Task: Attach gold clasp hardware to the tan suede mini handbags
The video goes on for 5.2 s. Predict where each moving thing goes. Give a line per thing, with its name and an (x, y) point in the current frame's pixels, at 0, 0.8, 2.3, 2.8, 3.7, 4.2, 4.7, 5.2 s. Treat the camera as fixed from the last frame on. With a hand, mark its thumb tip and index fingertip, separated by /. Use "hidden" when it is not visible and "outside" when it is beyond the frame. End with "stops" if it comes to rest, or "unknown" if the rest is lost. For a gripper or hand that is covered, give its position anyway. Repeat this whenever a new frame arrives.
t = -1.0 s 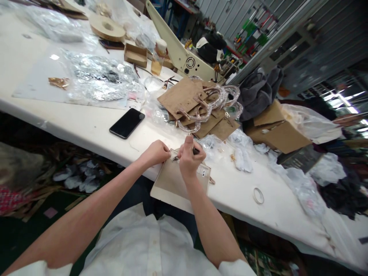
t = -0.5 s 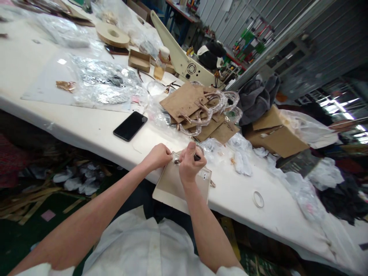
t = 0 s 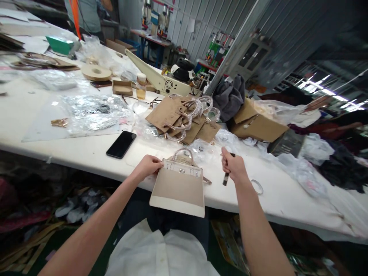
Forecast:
beige-backed handbag panel with handle: (179, 188) (170, 189) (98, 86) (77, 93) stops
black hand tool: (228, 171) (236, 178) stops
tan suede handbag panel with handle and straps: (165, 113) (165, 113) (165, 113) (165, 113) (165, 113) (172, 142) (183, 185) (174, 192)
right hand: (222, 147)/(227, 160) (206, 177)/(207, 188) (122, 73)/(131, 77) (164, 146)/(164, 142) (193, 151)/(189, 153) unknown

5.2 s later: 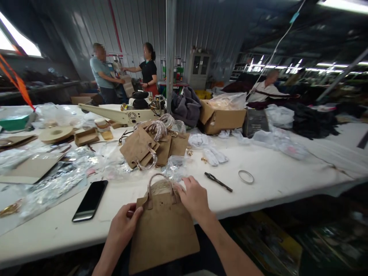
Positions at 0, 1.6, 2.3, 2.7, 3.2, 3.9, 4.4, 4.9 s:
tan suede handbag panel with handle and straps: (163, 228) (158, 221) stops
gold turn-lock clasp: hidden hidden (178, 216) (176, 217) (173, 225) (170, 235) (175, 230) (178, 227)

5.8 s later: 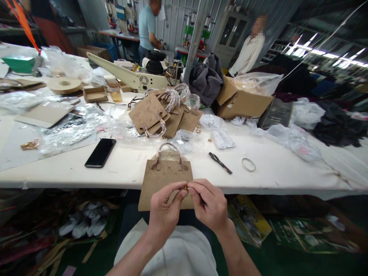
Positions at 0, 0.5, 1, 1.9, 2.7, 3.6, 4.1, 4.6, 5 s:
tan suede handbag panel with handle and straps: (166, 180) (166, 180) (166, 180) (166, 180) (170, 184) (170, 188) (164, 189) stops
gold turn-lock clasp: (186, 187) (186, 189) (187, 189) (183, 189) (177, 174) (175, 169) (171, 168) (168, 170) (167, 170)
left hand: (184, 191)/(186, 187) (185, 191)/(187, 188) (186, 192)/(188, 187) (181, 191)/(185, 189) (163, 176)/(156, 164) (158, 171)/(155, 167) (156, 171)/(155, 168) (154, 172)/(153, 169) (154, 172)/(152, 170)
right hand: (193, 191)/(187, 188) (192, 187)/(188, 190) (193, 192)/(190, 188) (189, 191)/(185, 188) (179, 175)/(179, 173) (177, 172)/(172, 167) (174, 171)/(170, 168) (172, 171)/(166, 172) (170, 171)/(166, 174)

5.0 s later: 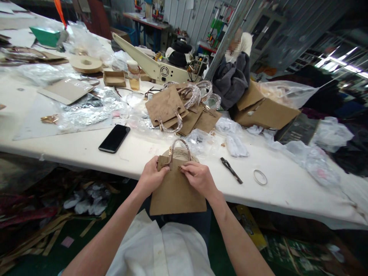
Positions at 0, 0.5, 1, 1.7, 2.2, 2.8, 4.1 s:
tan suede handbag panel with handle and straps: (177, 187) (176, 188) (176, 191) (182, 187) (182, 191) (186, 187) (182, 180)
gold turn-lock clasp: (181, 168) (180, 169) (178, 170) (185, 170) (183, 170) (186, 167) (179, 160)
left hand: (167, 168)/(165, 164) (168, 168)/(166, 164) (171, 169)/(167, 165) (182, 172)/(177, 166) (180, 170)/(174, 164) (186, 170)/(180, 163) (167, 159)/(164, 157)
right hand: (183, 169)/(179, 171) (182, 171)/(180, 175) (183, 175)/(178, 175) (187, 175)/(194, 166) (186, 171)/(191, 168) (191, 170)/(195, 165) (195, 158)/(197, 158)

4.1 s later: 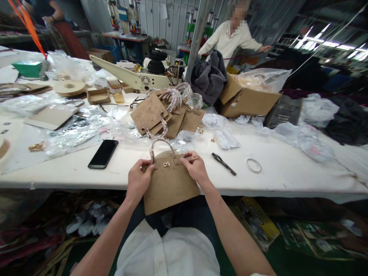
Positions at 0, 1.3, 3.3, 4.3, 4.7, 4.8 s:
tan suede handbag panel with handle and straps: (170, 184) (171, 179) (176, 179) (172, 187) (166, 194) (165, 196)
small gold strap loop: hidden hidden (205, 128) (192, 156) (166, 169) (159, 172)
left hand: (154, 165)/(152, 164) (150, 162)/(152, 163) (159, 162)/(155, 162) (154, 168)/(158, 167) (150, 173)/(156, 168) (148, 174)/(155, 168)
right hand: (182, 159)/(185, 159) (194, 151)/(193, 151) (213, 132)/(206, 131) (194, 157)/(193, 151) (163, 175)/(165, 166) (159, 174)/(161, 170)

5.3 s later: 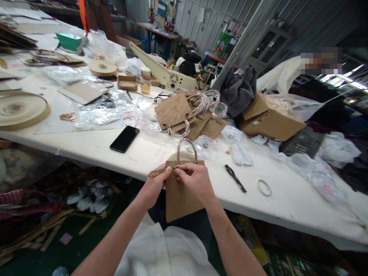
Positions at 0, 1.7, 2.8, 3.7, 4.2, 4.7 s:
tan suede handbag panel with handle and straps: (184, 193) (191, 188) (189, 200) (188, 197) (186, 199) (194, 202)
gold turn-lock clasp: hidden (189, 170) (190, 178) (191, 177) (188, 178) (195, 180)
small gold strap loop: (175, 169) (226, 140) hidden hidden hidden hidden
left hand: (174, 168)/(178, 165) (183, 172)/(173, 169) (183, 177)/(177, 174) (184, 176)/(179, 177) (179, 178)/(175, 174) (181, 178)/(181, 174)
right hand: (175, 170)/(175, 168) (230, 148)/(227, 147) (207, 177)/(203, 177) (206, 178)/(203, 180) (206, 179)/(225, 168) (214, 180)/(211, 176)

